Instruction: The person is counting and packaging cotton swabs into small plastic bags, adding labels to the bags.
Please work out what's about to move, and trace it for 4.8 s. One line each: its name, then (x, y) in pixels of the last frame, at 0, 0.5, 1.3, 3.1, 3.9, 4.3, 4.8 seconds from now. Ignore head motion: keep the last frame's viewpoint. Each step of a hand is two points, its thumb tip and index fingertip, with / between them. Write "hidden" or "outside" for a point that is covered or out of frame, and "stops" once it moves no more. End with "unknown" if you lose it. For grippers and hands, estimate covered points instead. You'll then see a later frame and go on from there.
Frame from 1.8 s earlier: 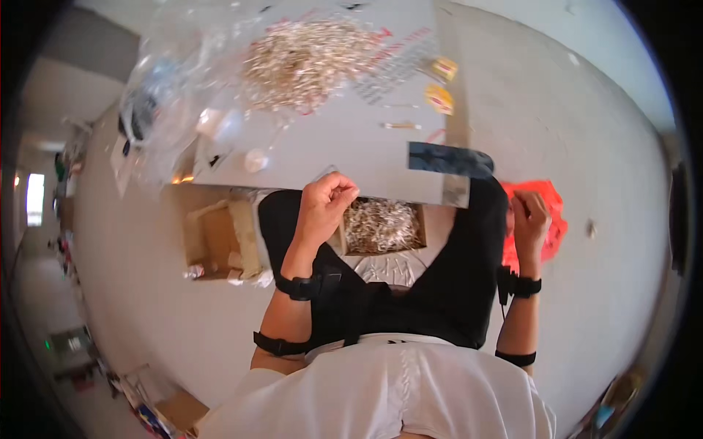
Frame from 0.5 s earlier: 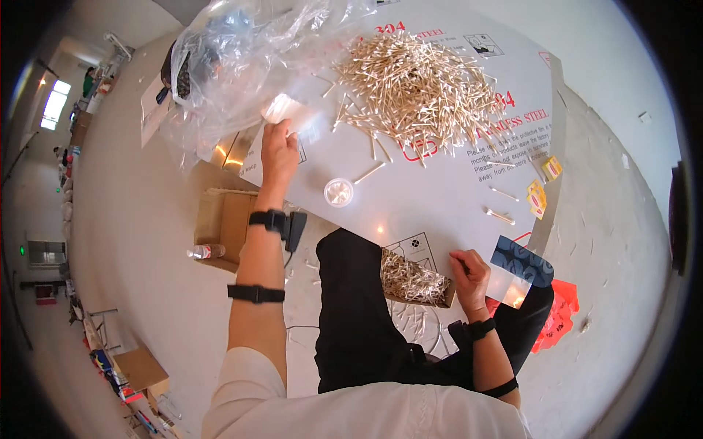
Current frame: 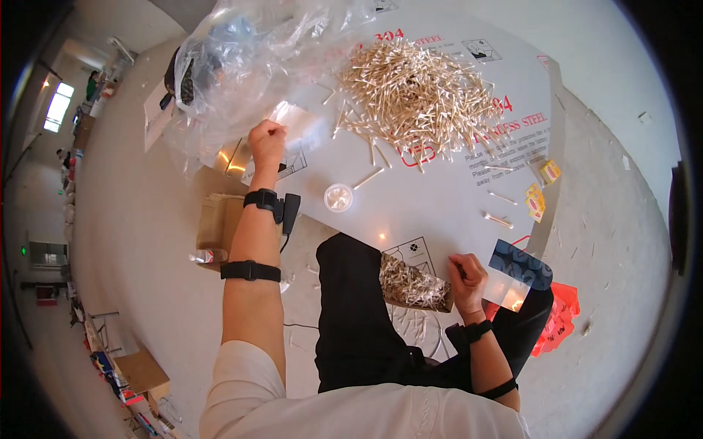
small clear plastic bag: (292, 122) (445, 278) (477, 310) (533, 277) (540, 274) (532, 272) (533, 271)
left hand: (286, 127)/(281, 130) (425, 297)/(429, 291) (483, 294)/(480, 291) (540, 261)/(547, 260) (529, 253)/(530, 251) (527, 248)/(527, 247) (522, 249)/(524, 245)
right hand: (453, 264)/(453, 260) (458, 262)/(437, 261) (477, 313)/(476, 308) (545, 272)/(544, 269) (524, 287)/(519, 294) (510, 269)/(510, 280) (535, 280)/(534, 284)

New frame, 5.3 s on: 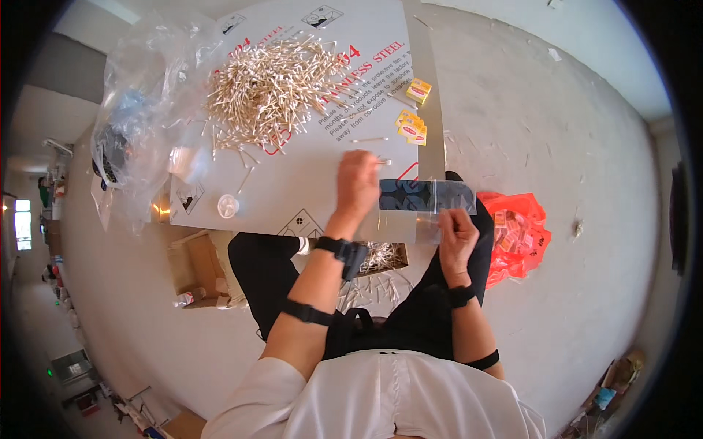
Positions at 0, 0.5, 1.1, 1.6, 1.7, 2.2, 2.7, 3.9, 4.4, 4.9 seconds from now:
small bunch of cotton swabs: hidden hidden (355, 192) (359, 190) (356, 189) (352, 190) (354, 189) (355, 182) (355, 186) (354, 217)
left hand: (375, 165)/(374, 164) (368, 129)/(364, 119) (325, 155)/(312, 147) (349, 149)/(334, 136) (334, 152)/(327, 134) (334, 152)/(332, 138) (335, 155)/(343, 141) (340, 171)/(341, 167) (350, 196)/(346, 179) (346, 217)/(344, 211)
right hand: (442, 212)/(442, 221) (393, 176)/(396, 156) (366, 199)/(370, 197) (367, 200)/(371, 197) (365, 200)/(369, 197) (364, 200)/(368, 197) (362, 201)/(367, 197) (365, 186)/(370, 172) (368, 177)/(361, 179) (363, 219)/(366, 220)

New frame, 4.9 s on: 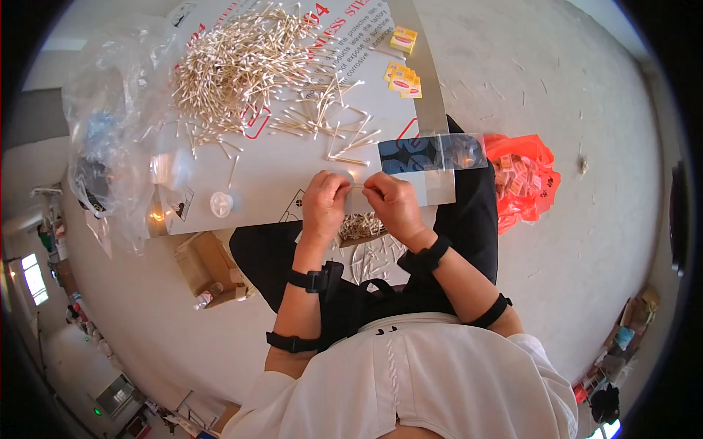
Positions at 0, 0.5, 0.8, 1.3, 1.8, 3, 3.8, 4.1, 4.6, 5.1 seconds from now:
small bunch of cotton swabs: (356, 187) (360, 165) (358, 164) (358, 164) (366, 163) (359, 167) stops
left hand: (347, 188)/(345, 182) (348, 145)/(344, 139) (335, 154)/(334, 144) (332, 152)/(332, 144) (356, 159)/(354, 151) (349, 133)/(345, 126) (304, 118)/(301, 117) (324, 133)/(325, 123) (335, 136)/(333, 128) (359, 109)/(350, 111)
right hand: (366, 187)/(370, 188) (370, 173)/(374, 170) (372, 174)/(377, 170) (373, 177)/(378, 172) (370, 177)/(371, 158) stops

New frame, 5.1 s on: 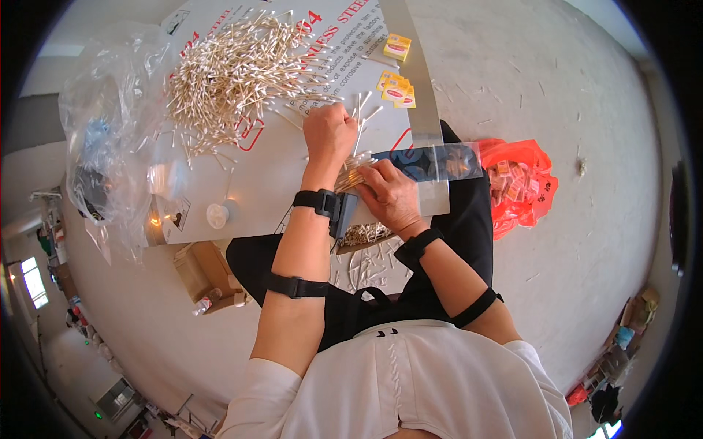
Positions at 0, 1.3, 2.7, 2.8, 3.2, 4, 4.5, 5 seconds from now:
left hand: (353, 118)/(344, 120) (328, 148)/(328, 138) (325, 164)/(310, 142) (322, 161)/(311, 142) (315, 142)/(309, 126) (357, 187)/(328, 149) (345, 186)/(310, 156) (355, 185)/(303, 156)
right hand: (361, 187)/(361, 171) (363, 186)/(364, 173) (355, 150)/(353, 143) (358, 161)/(359, 157) (364, 165)/(362, 159) (504, 131)/(503, 132) (448, 150)/(450, 149) (441, 151)/(447, 147)

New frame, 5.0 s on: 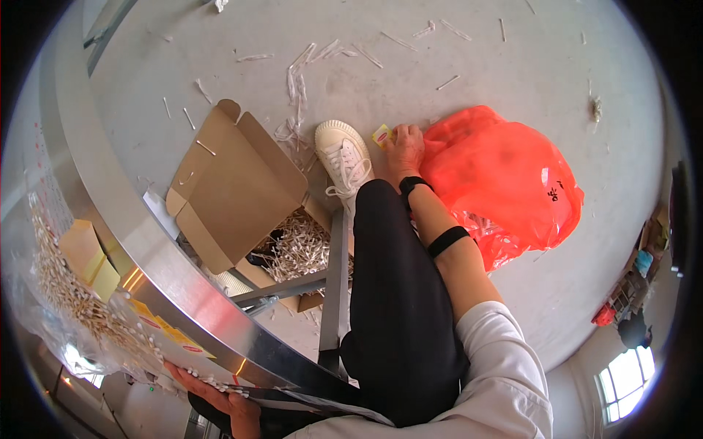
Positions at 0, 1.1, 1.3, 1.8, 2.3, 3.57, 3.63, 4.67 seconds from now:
yellow paper label: (382, 135) (85, 29) (127, 106) hidden hidden outside outside outside
left hand: (231, 396)/(171, 365) (237, 360)/(187, 345) (246, 355)/(193, 341) (250, 352)/(195, 340) (226, 371)/(184, 369) outside outside outside
right hand: (387, 140)/(395, 131) outside/(162, 0) (123, 72)/(130, 64) outside/(141, 3) unknown

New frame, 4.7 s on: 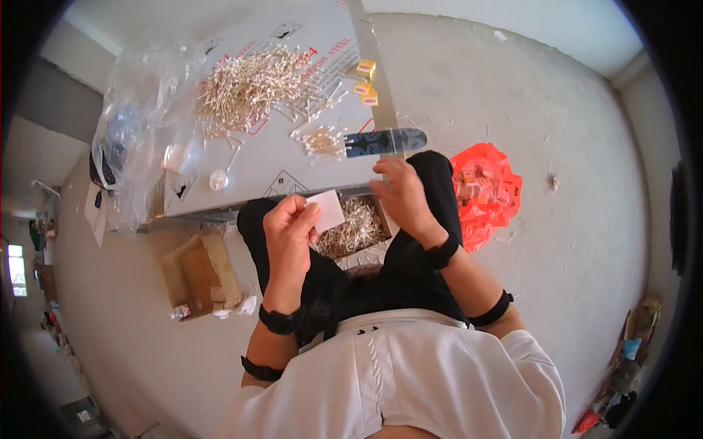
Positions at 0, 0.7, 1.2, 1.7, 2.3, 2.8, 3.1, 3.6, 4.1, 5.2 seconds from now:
yellow paper label: (325, 211) (371, 111) (364, 97) (358, 91) stops
left hand: (317, 205)/(312, 217) (324, 200)/(325, 189) (306, 186)/(303, 178) (305, 173)/(302, 161) (325, 175)/(315, 151) (341, 191)/(328, 153) (339, 185)/(323, 151) (340, 180)/(318, 146) (333, 167)/(310, 141) (299, 149)/(289, 140)
right hand: (365, 182)/(364, 186) (374, 120)/(377, 124) (379, 102)/(384, 97) (360, 170)/(363, 163) (350, 156)/(348, 153) (357, 148)/(357, 137) (352, 139)/(351, 128) (347, 134)/(343, 125) (356, 136)/(353, 127) (352, 130)/(351, 124)

